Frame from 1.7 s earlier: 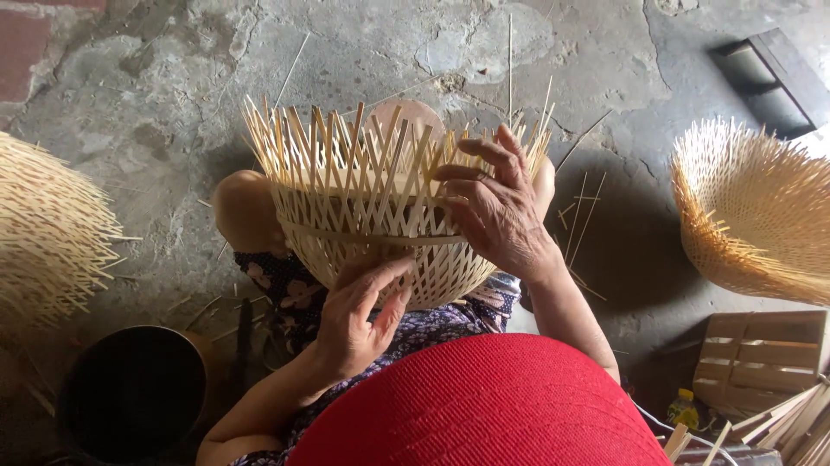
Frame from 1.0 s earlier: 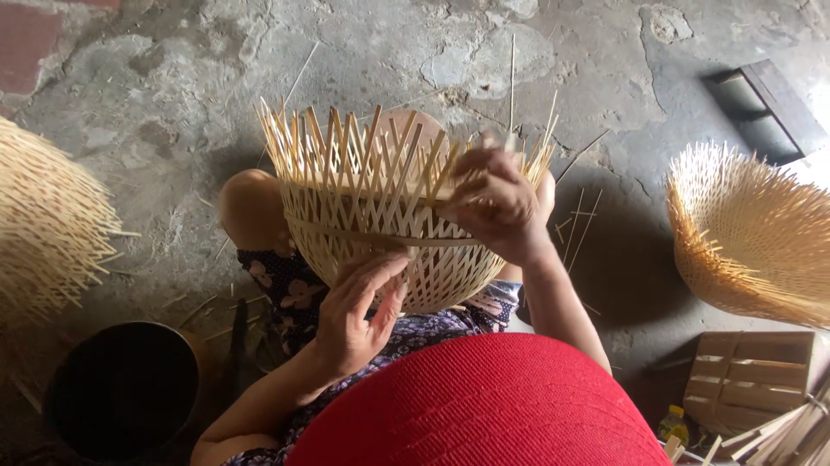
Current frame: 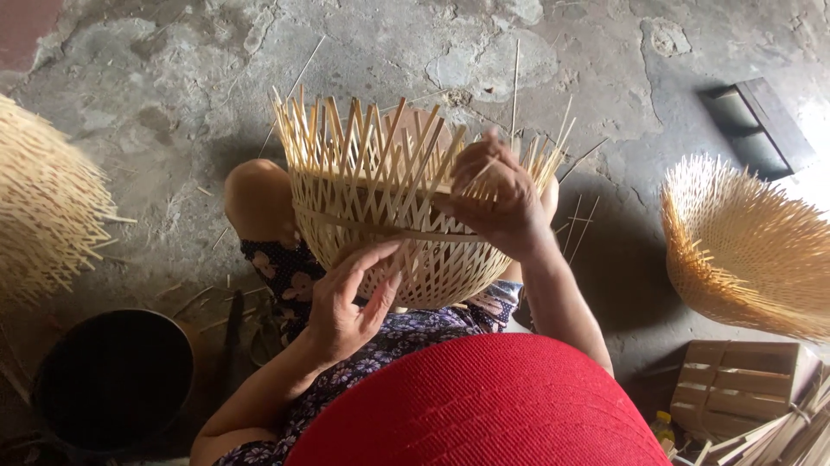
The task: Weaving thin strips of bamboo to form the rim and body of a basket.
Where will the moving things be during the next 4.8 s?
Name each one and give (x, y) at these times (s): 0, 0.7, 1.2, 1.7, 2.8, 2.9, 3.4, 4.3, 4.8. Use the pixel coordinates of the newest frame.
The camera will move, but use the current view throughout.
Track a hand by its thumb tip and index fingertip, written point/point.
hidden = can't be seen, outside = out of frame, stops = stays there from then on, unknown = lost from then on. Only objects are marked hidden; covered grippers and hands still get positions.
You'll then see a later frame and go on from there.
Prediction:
open-weave bamboo basket: (409, 212) (412, 215) (413, 219) (415, 218) (430, 229) (429, 231) (422, 234) (412, 239) (414, 239)
left hand: (399, 275)/(390, 251) (394, 276)/(390, 255) (396, 276)/(394, 254) (401, 270)/(389, 236) (414, 225)/(404, 220) (411, 226)/(402, 220) (403, 220)/(394, 212) (390, 227)/(382, 218) (387, 223)/(383, 209)
right hand: (431, 206)/(452, 189) (431, 203)/(442, 189) (425, 203)/(447, 188) (422, 196)/(430, 186) (430, 199)/(435, 157) (429, 201)/(433, 175) (424, 206)/(429, 192) (404, 213)/(413, 186) (392, 220)/(406, 199)

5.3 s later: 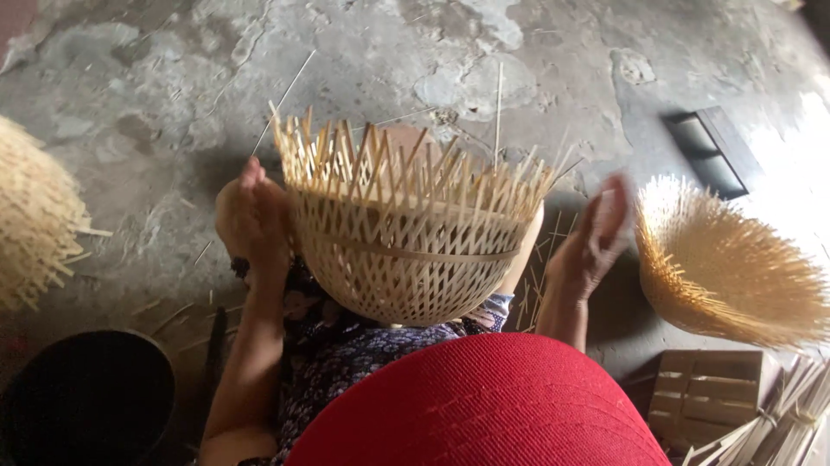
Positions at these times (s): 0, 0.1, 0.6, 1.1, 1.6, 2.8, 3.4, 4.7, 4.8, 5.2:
open-weave bamboo basket: (410, 230) (409, 227) (407, 223) (411, 214) (404, 214) (403, 213) (390, 216) stops
left hand: (261, 189)/(256, 178) (268, 190)/(262, 179) (318, 202)/(291, 164) (408, 251)/(390, 226) (424, 273)/(412, 228) (393, 261)/(389, 225) (388, 258)/(378, 224) (380, 267)/(367, 228) (377, 265)/(362, 226) (365, 259)/(356, 232)
right hand: (586, 202)/(613, 179) (568, 210)/(571, 191) (530, 219)/(538, 200) (489, 191)/(500, 158) (454, 197)/(472, 158) (419, 202)/(420, 175) (408, 198)/(418, 162) (397, 211)/(413, 170) (395, 207)/(413, 161) (399, 192)/(417, 176)

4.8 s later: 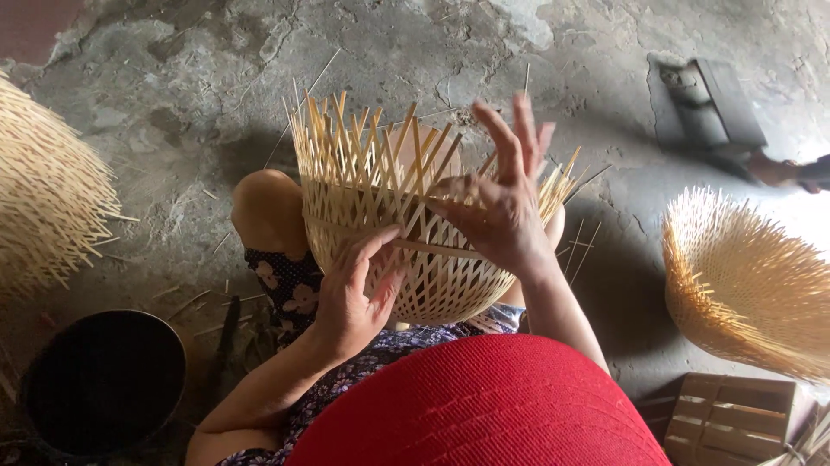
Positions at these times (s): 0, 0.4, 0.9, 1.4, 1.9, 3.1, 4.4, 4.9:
open-weave bamboo basket: (420, 224) (422, 227) (422, 228) (422, 230) (421, 230) (391, 173) hidden hidden
long thin bamboo strip: (527, 80) (527, 80) (527, 80) (527, 80) (527, 80) (527, 80) (527, 80) (575, 166)
left hand: (406, 270)/(395, 232) (395, 264)/(389, 237) (399, 268)/(394, 238) (398, 268)/(396, 239) (396, 262)/(395, 233) (318, 221)/(315, 218) unknown
right hand: (427, 215)/(448, 170) (433, 200)/(452, 185) (422, 216)/(448, 195) (430, 201)/(442, 175) (463, 183)/(465, 142) (650, 191)/(653, 186) (485, 271)/(486, 270) (482, 273)/(486, 273)

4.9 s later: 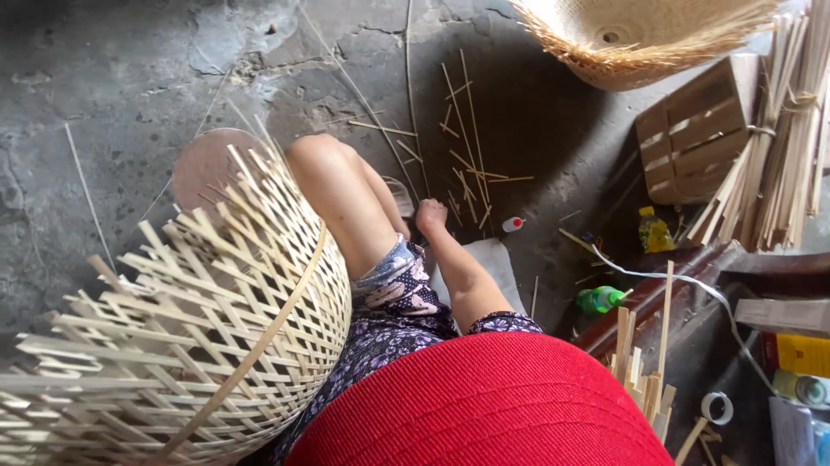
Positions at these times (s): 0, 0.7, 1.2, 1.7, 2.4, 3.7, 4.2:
open-weave bamboo basket: hidden (155, 374) outside outside stops
long thin bamboo strip: (363, 106) (330, 111) (303, 267) (334, 368) (517, 268) (497, 379) (390, 293)
right hand: (419, 214)/(423, 209) (430, 197)/(425, 187) (340, 390)/(363, 381) (293, 430)/(299, 424) (566, 153)/(555, 161) (554, 223)/(549, 199) (467, 204)/(463, 213)

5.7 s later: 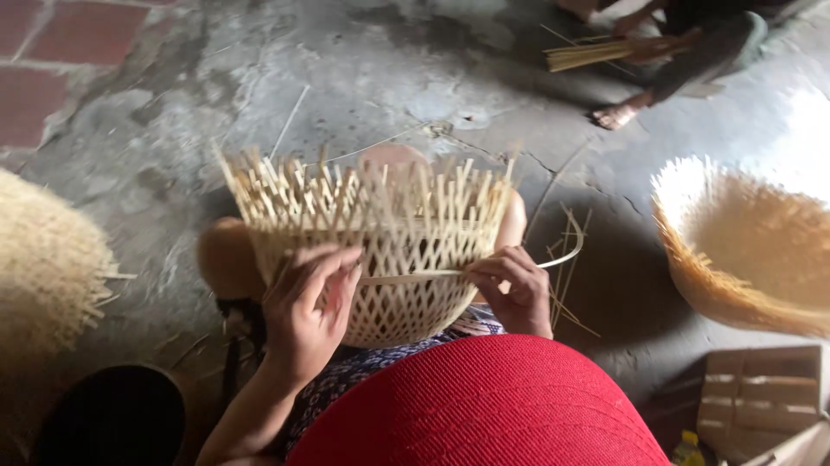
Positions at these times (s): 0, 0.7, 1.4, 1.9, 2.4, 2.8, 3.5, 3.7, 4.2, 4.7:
open-weave bamboo basket: (376, 252) (368, 264) (364, 264) (359, 258) (371, 258) (366, 261) stops
long thin bamboo strip: (519, 268) (485, 233) (474, 219) (458, 212) (506, 225) (507, 229) (494, 230) stops
left hand: (358, 271)/(354, 255) (370, 254)/(354, 228) (355, 233)/(333, 181) (372, 219)/(350, 162) (367, 234)/(354, 243) (356, 241)/(339, 224) (340, 241)/(324, 216) (350, 232)/(328, 195) (352, 221)/(331, 182) (330, 248)/(316, 233)
right hand: (463, 279)/(467, 270) (411, 234)/(412, 196) (378, 239)/(382, 196) (382, 236)/(390, 216) (474, 209)/(480, 203) (418, 241)/(416, 232) (416, 243)/(418, 238) (416, 242)/(419, 236) (420, 245)/(424, 239) (422, 243)/(427, 239)

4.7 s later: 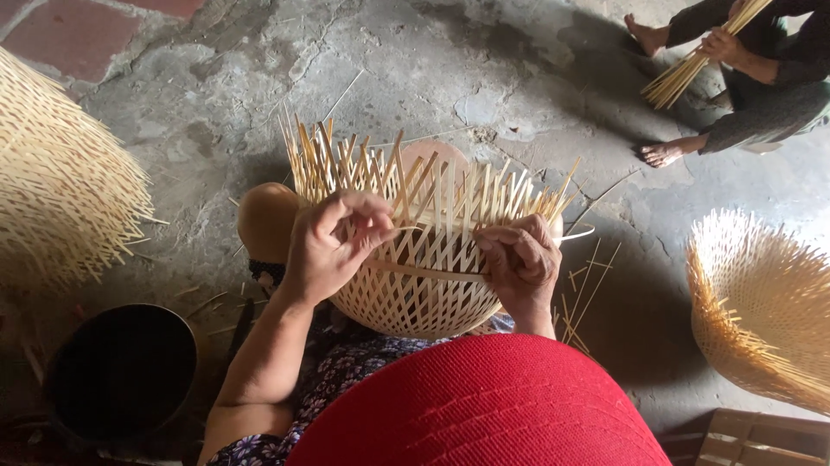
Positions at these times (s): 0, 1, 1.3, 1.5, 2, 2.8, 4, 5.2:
open-weave bamboo basket: (423, 246) (424, 245) (428, 238) (422, 231) (414, 231) (417, 229) (416, 234) (411, 230)
long thin bamboo strip: (558, 239) (557, 234) (564, 232) (566, 225) (562, 228) (567, 228) (567, 235) (562, 230)
left hand: (392, 224)/(385, 207) (425, 248)/(410, 195) (427, 241)/(430, 209) (421, 230)/(424, 209) (419, 232)/(415, 217) (420, 233)/(418, 215) (415, 239)/(410, 221) (414, 236)/(411, 221)

